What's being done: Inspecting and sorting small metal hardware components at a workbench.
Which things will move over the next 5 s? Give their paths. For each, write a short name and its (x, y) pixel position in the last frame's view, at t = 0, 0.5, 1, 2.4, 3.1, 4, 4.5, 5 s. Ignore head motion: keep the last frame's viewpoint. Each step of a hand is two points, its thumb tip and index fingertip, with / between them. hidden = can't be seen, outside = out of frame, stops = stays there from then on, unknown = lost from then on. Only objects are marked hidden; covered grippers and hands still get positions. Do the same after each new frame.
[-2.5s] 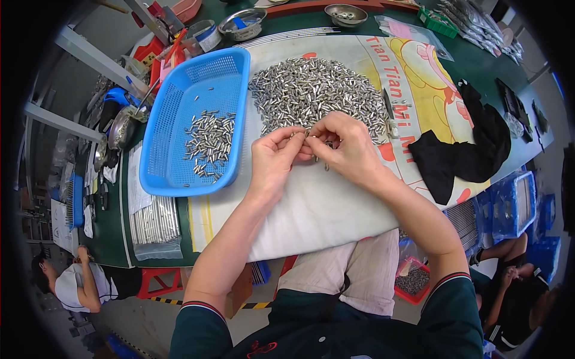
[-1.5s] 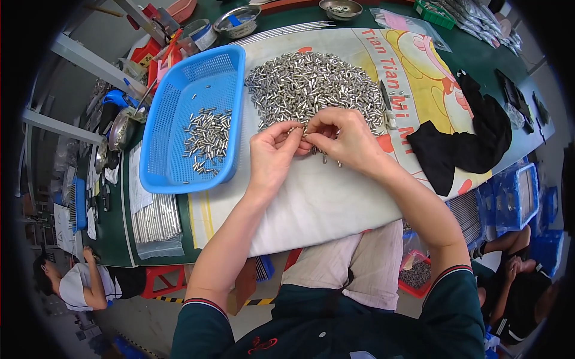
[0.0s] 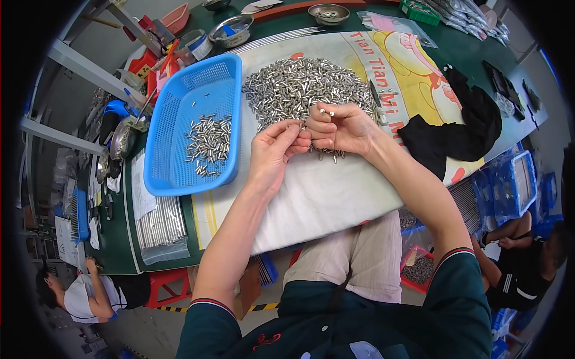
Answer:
small silver metal cylinder: (326, 112) (314, 124) (307, 123) hidden (294, 98) (294, 116) (308, 104) (303, 109)
right hand: (318, 100)/(329, 118) (309, 111)/(316, 126) (304, 113)/(308, 128) (298, 164)/(299, 160) (295, 94)/(292, 104) (296, 114)/(295, 119) (305, 100)/(308, 108) (297, 93)/(299, 105)

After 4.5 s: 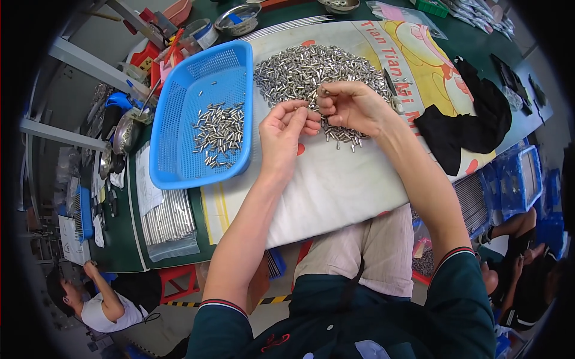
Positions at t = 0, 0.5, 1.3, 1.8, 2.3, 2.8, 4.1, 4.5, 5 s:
small silver metal cylinder: (324, 91) (319, 96) (311, 105) (314, 111) (316, 114) (317, 115) (310, 96) (315, 103) hidden
left hand: (301, 109)/(305, 106) (304, 108)/(310, 106) (310, 110)/(305, 94) (316, 116)/(310, 100) (317, 120)/(312, 100) (317, 119)/(313, 99) (307, 109)/(302, 93) (306, 107)/(309, 100) (292, 103)/(296, 99)
right hand: (321, 86)/(324, 95) (313, 79)/(315, 91) (319, 107)/(314, 104) (321, 111)/(314, 107) (322, 115)/(315, 111) (324, 113)/(315, 109) (309, 98)/(313, 110) (312, 97)/(308, 111) (305, 83)/(303, 96)

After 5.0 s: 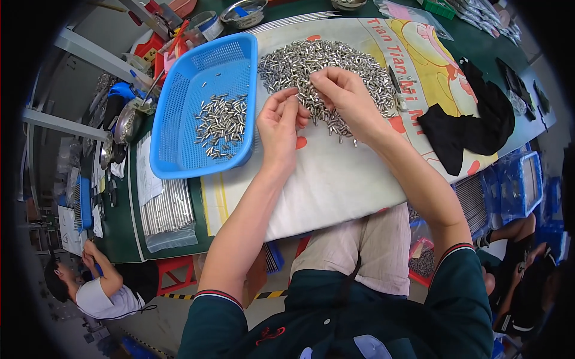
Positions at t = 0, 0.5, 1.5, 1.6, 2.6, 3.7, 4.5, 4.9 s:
left hand: (294, 97)/(297, 93) (296, 116)/(299, 111) (305, 132)/(306, 129) (306, 130)/(305, 128) (313, 141)/(315, 136) (315, 142)/(318, 138) (301, 104)/(301, 98) (300, 104)/(300, 93)
right hand: (307, 77)/(305, 90) (300, 81)/(298, 77) (345, 132)/(347, 128) (346, 129)/(349, 124) (354, 148)/(356, 148) (341, 154)/(340, 154) (312, 104)/(309, 96) (312, 106)/(309, 99)

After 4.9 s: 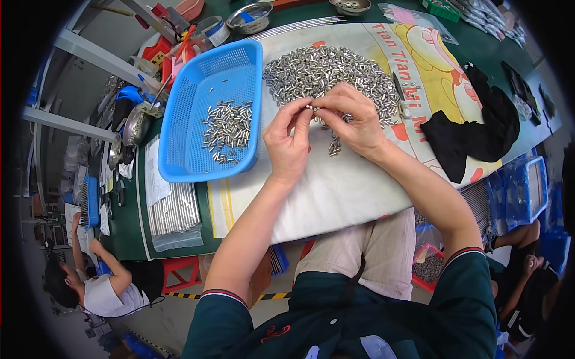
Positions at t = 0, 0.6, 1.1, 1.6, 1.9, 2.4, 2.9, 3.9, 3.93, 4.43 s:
small silver metal cylinder: (313, 108) (315, 108) (320, 108) (318, 111) (321, 116) stops
left hand: (307, 112)/(306, 101) (309, 113)/(314, 109) (312, 113)/(317, 111) (309, 112)/(319, 110) (312, 112)/(323, 115) (310, 114)/(325, 118) stops
right hand: (318, 114)/(315, 107) (319, 116)/(321, 113) (321, 115)/(323, 116) (320, 117)/(326, 117) (324, 111)/(328, 116) (323, 113)/(337, 122) stops

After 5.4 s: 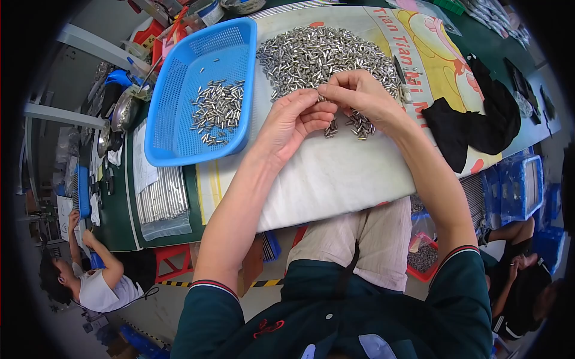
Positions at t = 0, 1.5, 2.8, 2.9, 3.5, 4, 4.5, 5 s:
left hand: (308, 92)/(318, 95) (303, 90)/(307, 91) (311, 102)/(312, 98) (292, 97)/(291, 92) (292, 132)/(294, 124) (319, 132)/(321, 125) (311, 137)/(312, 131) (318, 132)/(316, 130)
right hand: (318, 91)/(326, 102) (321, 94)/(319, 94) (425, 75)/(425, 67) (425, 79)/(424, 69) (331, 132)/(333, 129) (339, 137)/(339, 131) (320, 124)/(320, 120) (356, 137)/(357, 136)

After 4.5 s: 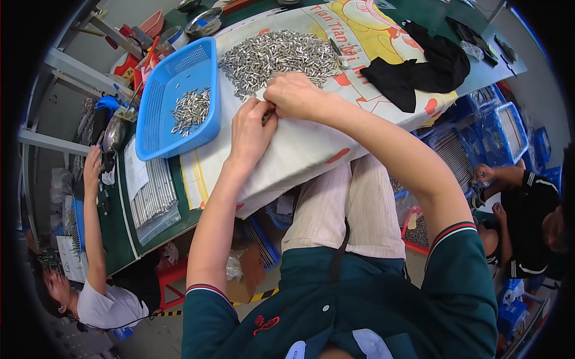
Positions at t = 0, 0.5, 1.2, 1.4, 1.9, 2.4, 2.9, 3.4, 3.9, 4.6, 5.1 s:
left hand: (270, 116)/(269, 111) (274, 110)/(272, 109) (265, 102)/(269, 95) (275, 109)/(278, 107) (281, 111)/(283, 105) (272, 112)/(275, 109) (272, 109)/(274, 104) (269, 110)/(270, 105) (269, 71)/(268, 65) (256, 71)/(255, 69) (251, 75)/(250, 69)
right hand: (275, 105)/(275, 102) (306, 106)/(306, 105) (285, 99)/(284, 96) (292, 106)/(289, 104) (304, 105)/(303, 106) (295, 108)/(295, 109) (273, 110)/(274, 108) (271, 107)/(270, 107) (283, 65)/(288, 63) (273, 67)/(268, 62) (260, 73)/(256, 67)

